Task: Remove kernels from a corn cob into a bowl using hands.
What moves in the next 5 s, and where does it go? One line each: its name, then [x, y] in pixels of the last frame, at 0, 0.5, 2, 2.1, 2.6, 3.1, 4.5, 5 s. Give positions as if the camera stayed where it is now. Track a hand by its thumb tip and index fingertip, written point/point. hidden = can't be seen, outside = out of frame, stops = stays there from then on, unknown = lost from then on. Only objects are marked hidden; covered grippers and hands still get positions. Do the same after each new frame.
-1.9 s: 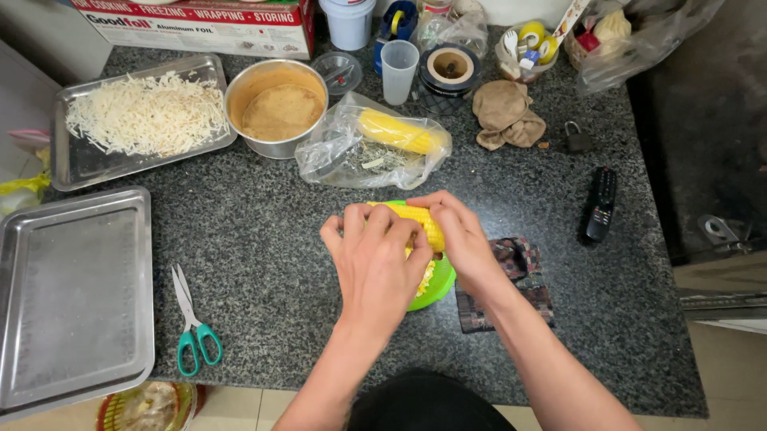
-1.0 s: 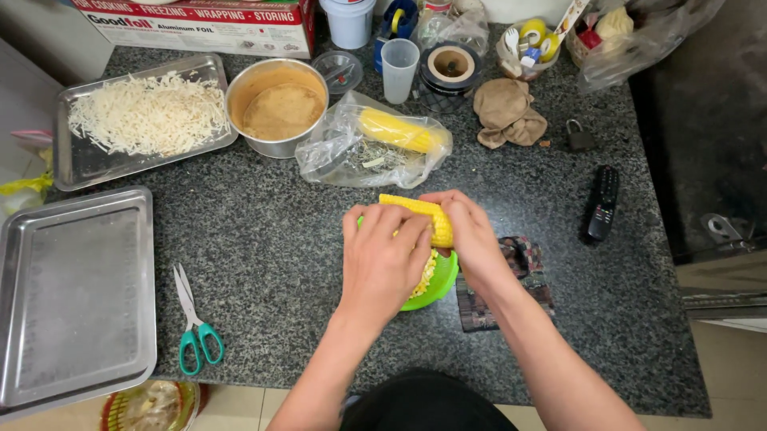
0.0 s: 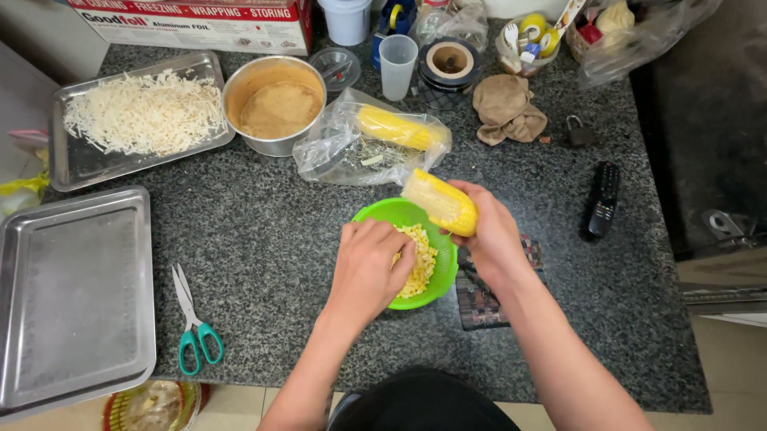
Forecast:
partly shelled yellow corn cob: [440, 202] [436, 206] [429, 224] [428, 226] [424, 238] [421, 239] [418, 231] [414, 237]
left hand: [411, 245]/[405, 254] [394, 267]/[387, 267] [406, 239]/[410, 228] [413, 241]/[419, 231] [440, 243]/[433, 239] [431, 242]/[425, 239] [421, 239]/[420, 233] [418, 239]/[417, 234]
right hand: [471, 191]/[450, 183] [467, 196]/[445, 191] [455, 209]/[433, 204] [454, 209]/[432, 207] [440, 200]/[416, 216] [434, 204]/[417, 219] [437, 215]/[417, 206] [423, 220]/[404, 213]

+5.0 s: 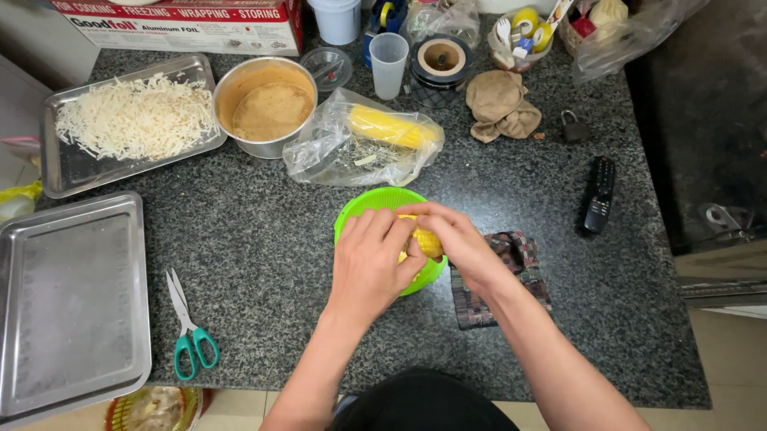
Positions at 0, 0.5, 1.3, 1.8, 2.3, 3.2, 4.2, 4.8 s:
partly shelled yellow corn cob: [410, 235] [414, 235] [413, 232] [422, 215] [416, 237] [413, 233] [423, 217] [415, 229]
left hand: [413, 236]/[412, 231] [415, 243]/[420, 230] [412, 242]/[409, 238] [403, 242]/[402, 244] [432, 236]/[427, 238] [423, 236]/[421, 239] [420, 239]/[416, 243] [426, 233]/[421, 230]
right hand: [419, 218]/[400, 210] [424, 212]/[403, 210] [428, 212]/[406, 209] [444, 201]/[428, 198] [427, 212]/[412, 216] [429, 212]/[409, 212] [444, 194]/[428, 197] [426, 203]/[411, 211]

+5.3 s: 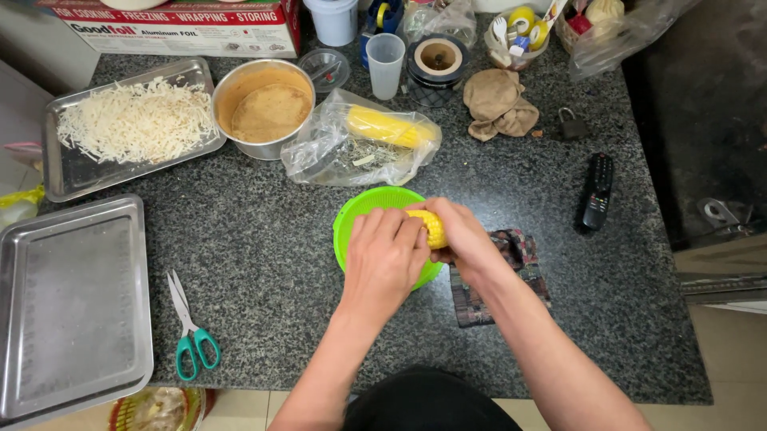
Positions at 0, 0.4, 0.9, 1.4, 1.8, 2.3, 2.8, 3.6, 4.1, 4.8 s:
left hand: [424, 228]/[419, 229] [422, 233]/[420, 236] [418, 233]/[420, 235] [421, 227]/[417, 228] [415, 234]/[421, 226] [416, 250]/[409, 250] [405, 240]/[400, 240] [424, 233]/[420, 229] [418, 230]/[416, 232] [417, 231]/[417, 230]

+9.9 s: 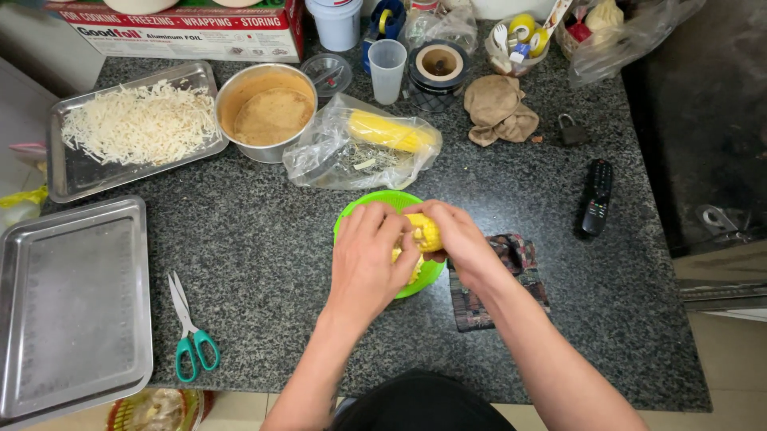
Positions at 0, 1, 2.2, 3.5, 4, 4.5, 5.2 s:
left hand: [409, 237]/[406, 236] [405, 251]/[401, 255] [418, 229]/[416, 230] [411, 255]/[406, 254] [424, 239]/[416, 232] [423, 237]/[415, 232] [420, 230]/[418, 230]
right hand: [426, 208]/[406, 212] [430, 199]/[415, 200] [421, 203]/[401, 207] [437, 196]/[420, 199] [426, 201]/[407, 203] stops

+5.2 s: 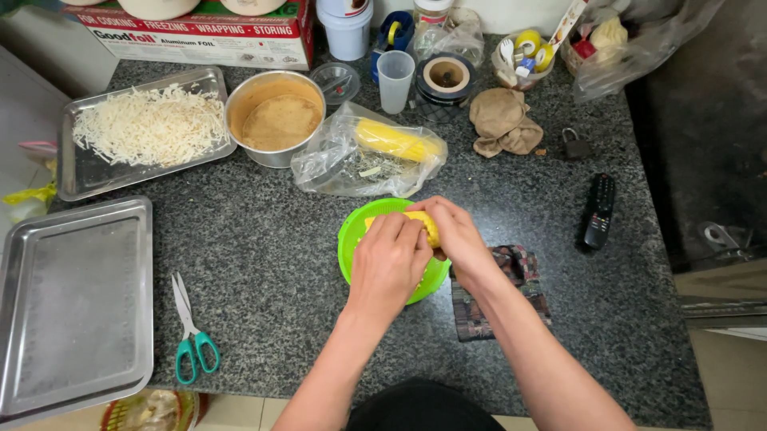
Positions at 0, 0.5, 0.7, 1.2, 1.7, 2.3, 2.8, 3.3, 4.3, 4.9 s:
partly shelled yellow corn cob: [403, 229] [403, 225] [404, 223] [417, 210] [421, 225] [418, 237] stops
left hand: [422, 234]/[420, 234] [414, 233]/[412, 232] [414, 231]/[420, 229] [405, 255]/[400, 250] [419, 237]/[420, 235] [431, 242]/[423, 243] [428, 242]/[418, 246] [430, 247]/[421, 243] [428, 244]/[426, 241] [425, 243]/[420, 243]
right hand: [429, 205]/[408, 208] [427, 199]/[408, 206] [428, 195]/[409, 203] [436, 204]/[424, 193] [442, 195]/[419, 204] [418, 210]/[419, 228] [419, 210]/[420, 230] [421, 212]/[421, 233] [425, 212]/[425, 235] [417, 215]/[417, 232]

